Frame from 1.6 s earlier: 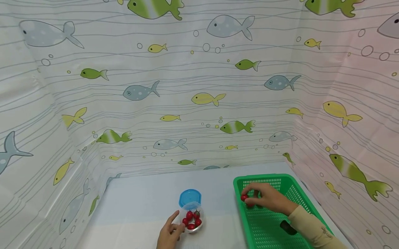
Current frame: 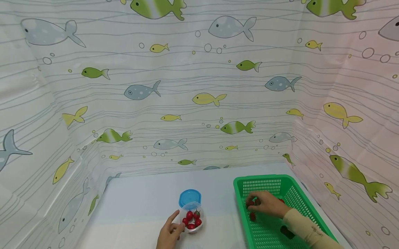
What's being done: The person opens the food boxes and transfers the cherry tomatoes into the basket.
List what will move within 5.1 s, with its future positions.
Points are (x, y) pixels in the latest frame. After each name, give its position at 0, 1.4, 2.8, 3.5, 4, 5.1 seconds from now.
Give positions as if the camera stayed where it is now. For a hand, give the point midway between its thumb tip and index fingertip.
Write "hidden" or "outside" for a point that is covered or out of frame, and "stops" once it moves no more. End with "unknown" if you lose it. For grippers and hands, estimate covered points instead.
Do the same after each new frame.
right hand: (244, 208) (209, 190) (182, 218) (183, 221) stops

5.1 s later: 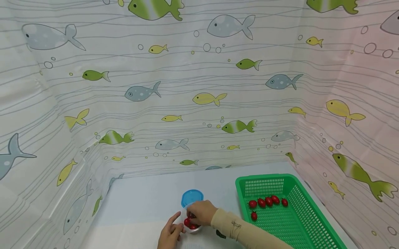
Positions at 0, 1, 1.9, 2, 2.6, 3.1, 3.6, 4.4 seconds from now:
red cherry tomato: (187, 222) (187, 210) (204, 195) (207, 192) (226, 184) (244, 189) (255, 195) (264, 203)
right hand: (185, 222) (183, 213) (201, 197) (204, 195) (224, 187) (241, 192) (252, 198) (258, 203)

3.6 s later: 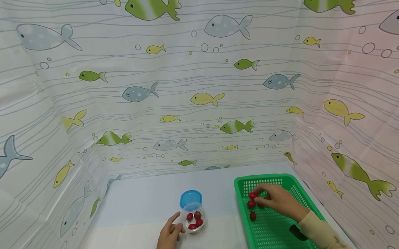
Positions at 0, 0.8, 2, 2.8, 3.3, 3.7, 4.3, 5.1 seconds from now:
red cherry tomato: (253, 196) (262, 203) (262, 212) stops
right hand: (250, 199) (257, 204) (260, 216) (259, 208) (248, 197) (238, 196) (222, 199) (208, 202)

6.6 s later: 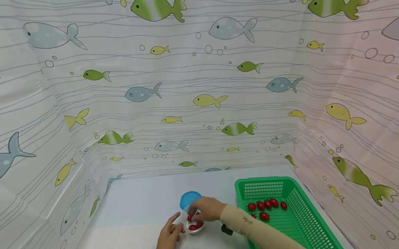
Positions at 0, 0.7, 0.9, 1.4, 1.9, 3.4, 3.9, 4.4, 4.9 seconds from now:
red cherry tomato: (193, 228) (193, 228) (191, 227) (191, 228) (189, 226) (207, 203) (224, 200) (238, 201) (253, 202)
right hand: (186, 220) (187, 230) (186, 231) (186, 231) (184, 229) (202, 206) (220, 202) (235, 204) (248, 204)

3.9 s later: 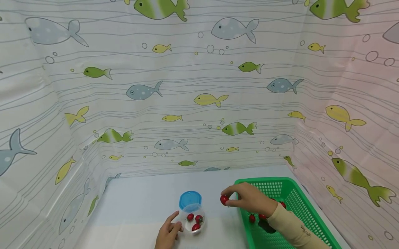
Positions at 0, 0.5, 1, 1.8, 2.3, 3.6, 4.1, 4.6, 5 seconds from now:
red cherry tomato: (224, 200) (238, 201) (253, 202) (271, 206) (274, 209) (274, 214) stops
right hand: (220, 202) (235, 204) (248, 204) (267, 210) (271, 212) (259, 203) (241, 198) (221, 202) (207, 209)

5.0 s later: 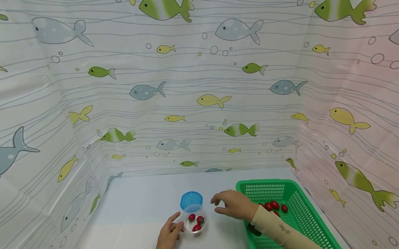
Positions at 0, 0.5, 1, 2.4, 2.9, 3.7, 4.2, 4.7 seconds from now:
red cherry tomato: (196, 228) (196, 228) (196, 228) hidden hidden (194, 223) (196, 222) (203, 213)
right hand: (209, 210) (196, 218) (192, 225) (188, 232) (187, 232) (187, 232) (189, 227) (198, 217)

